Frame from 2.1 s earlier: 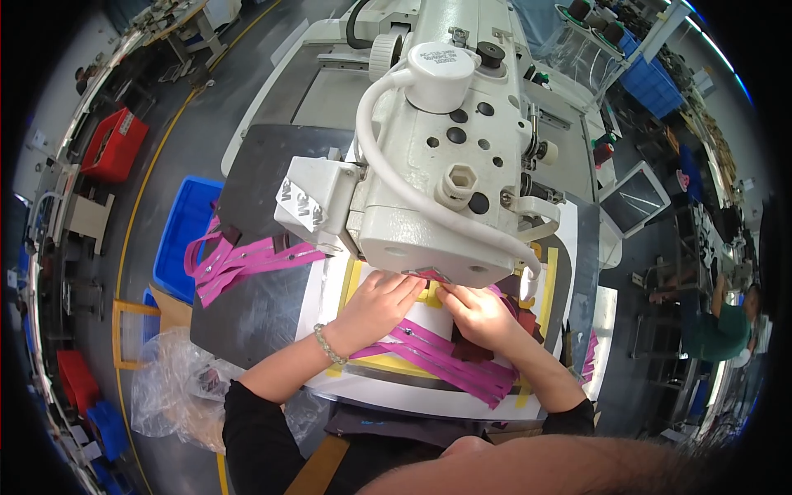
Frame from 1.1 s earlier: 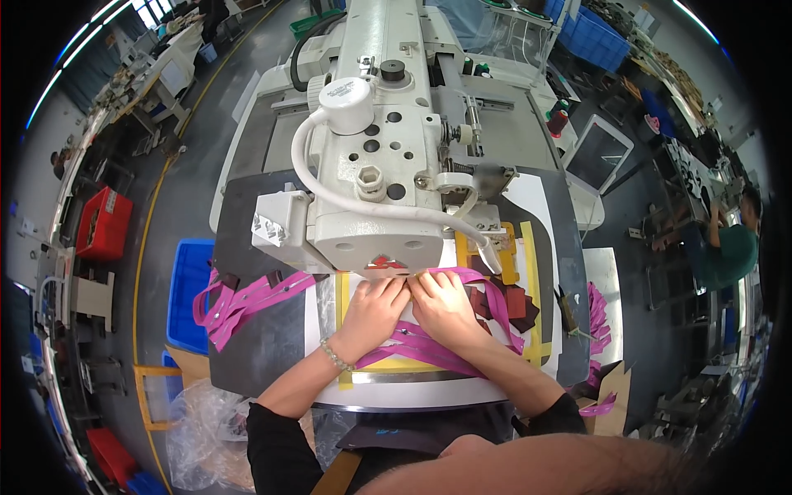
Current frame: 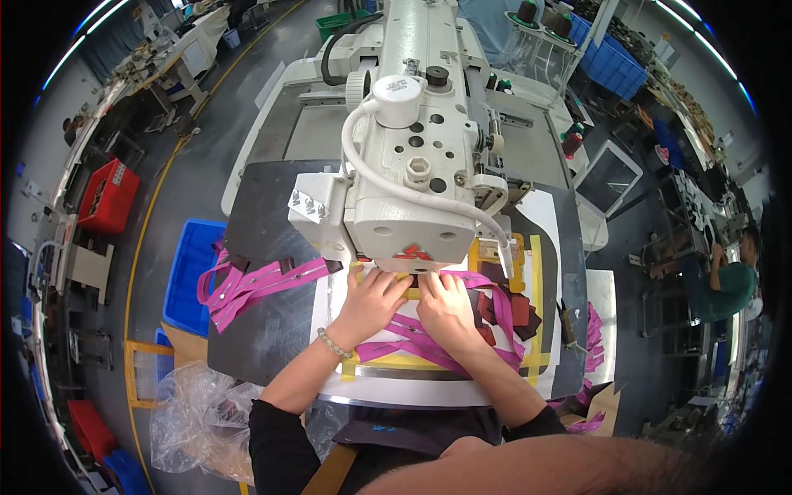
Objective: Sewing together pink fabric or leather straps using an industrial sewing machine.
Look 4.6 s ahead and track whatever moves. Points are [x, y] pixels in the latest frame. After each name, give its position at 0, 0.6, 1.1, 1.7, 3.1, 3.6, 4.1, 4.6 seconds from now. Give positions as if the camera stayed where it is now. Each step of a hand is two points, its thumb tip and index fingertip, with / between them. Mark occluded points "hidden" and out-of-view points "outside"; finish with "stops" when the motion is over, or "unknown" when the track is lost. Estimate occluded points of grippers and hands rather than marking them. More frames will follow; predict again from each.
pink zipper with dark end tab: [493, 288] [494, 290] [493, 287] [493, 290] [500, 280] [501, 295] [458, 281] [501, 300]
pink zipper with dark end tab: [269, 286] [269, 286] [269, 286] [269, 286] [277, 284] [275, 286] [276, 300] [276, 300]
left hand: [404, 302]/[409, 280] [400, 297]/[409, 281] [403, 298]/[409, 279] [399, 296]/[406, 280] [398, 281]/[392, 263] [398, 299]/[389, 269] [404, 298]/[395, 271] [394, 276]/[392, 272]
right hand: [425, 298]/[426, 276] [425, 309]/[426, 283] [427, 313]/[429, 289] [433, 308]/[428, 287] [434, 291]/[429, 271] [436, 303]/[436, 290] [445, 249]/[456, 231] [446, 281]/[438, 269]

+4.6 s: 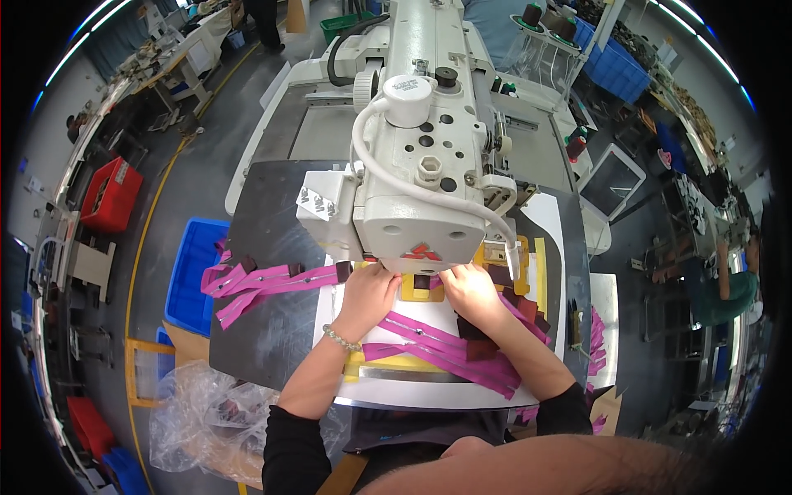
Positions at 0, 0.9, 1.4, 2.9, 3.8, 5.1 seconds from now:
pink zipper with dark end tab: [505, 303] [419, 324] [417, 329] [417, 332] [293, 360] [311, 340]
left hand: [399, 278]/[396, 274] [416, 300]/[412, 298] [417, 307]/[421, 288] [408, 303]/[398, 296] [318, 357]/[326, 345] [370, 346]/[372, 334]
right hand: [450, 284]/[442, 271] [451, 327]/[443, 317] [448, 339]/[450, 335] [416, 383]/[402, 371] [428, 406]/[402, 380] [466, 370]/[469, 362]

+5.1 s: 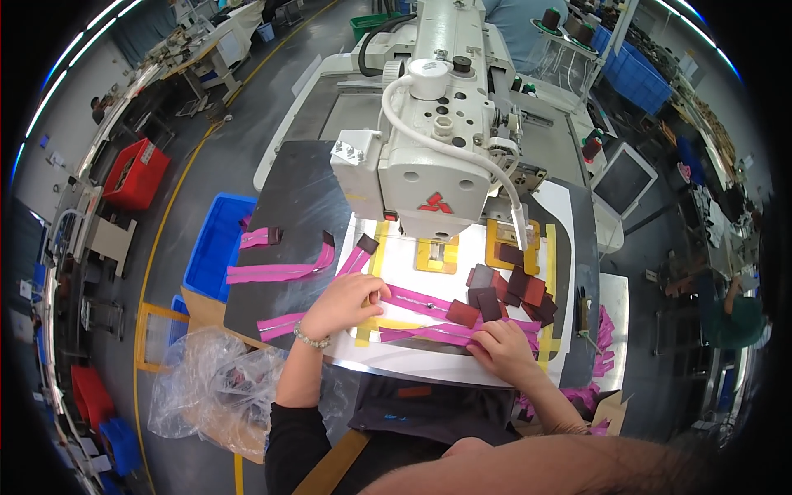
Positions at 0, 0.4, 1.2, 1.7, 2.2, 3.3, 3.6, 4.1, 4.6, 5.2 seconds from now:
dark red-brown leather tab: [483, 301] [483, 300] [450, 284] [455, 298] [447, 287] [443, 288] [446, 285] [445, 284] [447, 297] [446, 289]
left hand: [382, 314]/[385, 302] [434, 282]/[430, 274] [440, 292]/[453, 283] [450, 316]/[455, 303] [444, 295]/[436, 292] [445, 285]/[434, 285] [444, 285]/[434, 290] [441, 284]/[432, 287] [442, 296]/[435, 298] [446, 290]/[449, 287]
right hand: [474, 347]/[478, 338] [485, 315]/[498, 292] [462, 293]/[464, 286] [463, 291]/[465, 291] [451, 304]/[452, 289] [452, 298]/[452, 293] [453, 294]/[454, 288] [452, 292]/[454, 289] [454, 299]/[456, 300] [452, 295]/[456, 299]

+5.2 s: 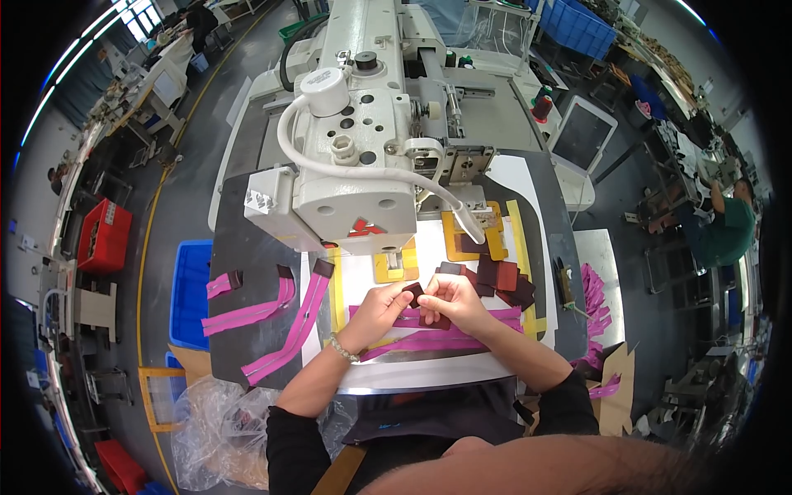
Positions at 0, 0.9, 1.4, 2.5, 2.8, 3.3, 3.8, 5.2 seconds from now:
dark red-brown leather tab: [413, 293] [410, 293] [395, 258] stops
left hand: [413, 296]/[417, 290] [407, 295]/[398, 304] [388, 278]/[386, 266] [398, 284]/[394, 256] [388, 286]/[392, 261] [384, 285]/[391, 262] [386, 286]/[390, 265] [371, 277]/[388, 261]
right hand: [420, 299]/[426, 302] [414, 300]/[426, 302] [394, 256]/[406, 266] [420, 264]/[421, 260] [428, 276]/[411, 264] [428, 278]/[409, 265] [424, 274]/[408, 261] [401, 338]/[401, 337]

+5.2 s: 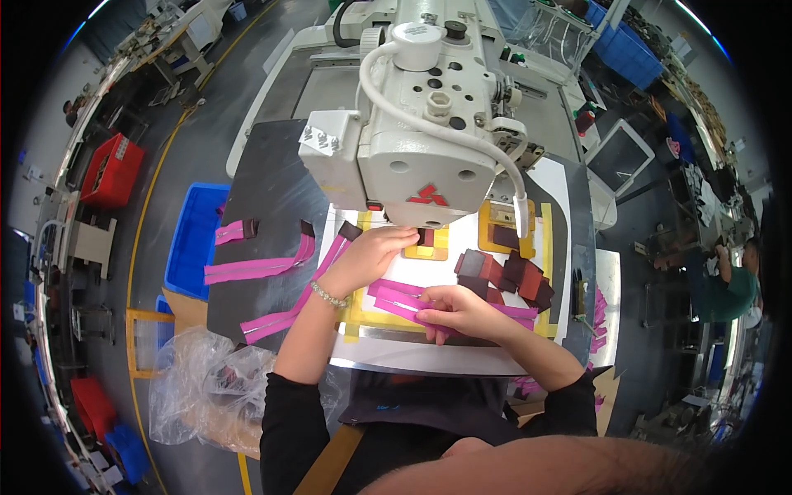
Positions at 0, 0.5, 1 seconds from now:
pink zipper: [452, 322] [469, 317] [510, 264]
right hand: [419, 318]/[418, 317] [444, 295]/[439, 315] [463, 237]/[483, 251]

